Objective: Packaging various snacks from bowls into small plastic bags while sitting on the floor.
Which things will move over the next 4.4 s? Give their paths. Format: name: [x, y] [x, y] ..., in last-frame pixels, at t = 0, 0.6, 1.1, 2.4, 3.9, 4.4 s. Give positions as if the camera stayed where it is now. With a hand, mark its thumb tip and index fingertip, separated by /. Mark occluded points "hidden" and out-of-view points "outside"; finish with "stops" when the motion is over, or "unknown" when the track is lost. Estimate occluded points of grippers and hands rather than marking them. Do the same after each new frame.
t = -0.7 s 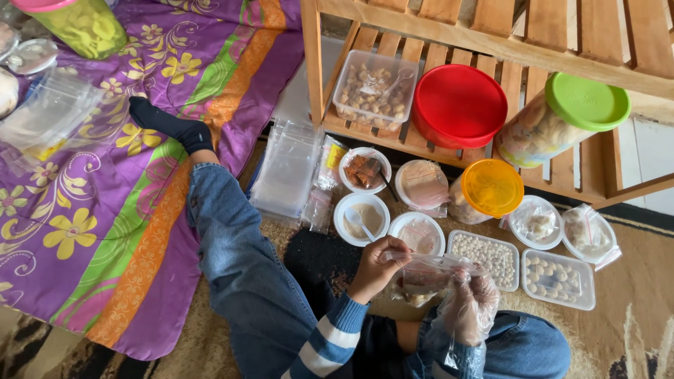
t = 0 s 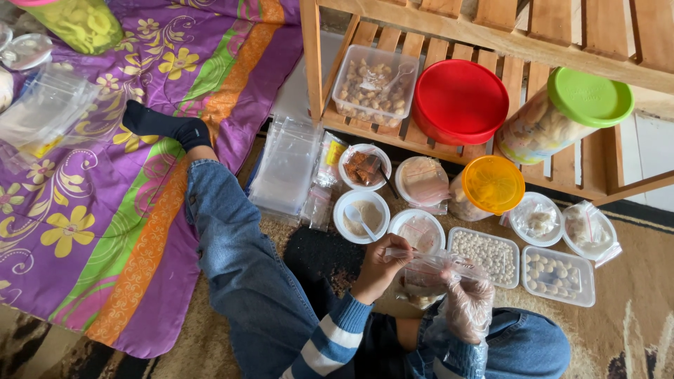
clear zip bag filled with snacks: [425, 280] [429, 283] [400, 183] [432, 273] [414, 261] [409, 261]
left hand: [413, 255]/[408, 251] [418, 258]/[414, 255] [366, 156]/[365, 156] [433, 256]/[425, 251] [429, 256]/[427, 253] [412, 256]/[417, 256]
right hand: [444, 272]/[449, 266] [462, 274]/[456, 269] [480, 247]/[483, 233] [446, 260]/[451, 251] [426, 257]/[432, 255] [424, 248]/[427, 255]

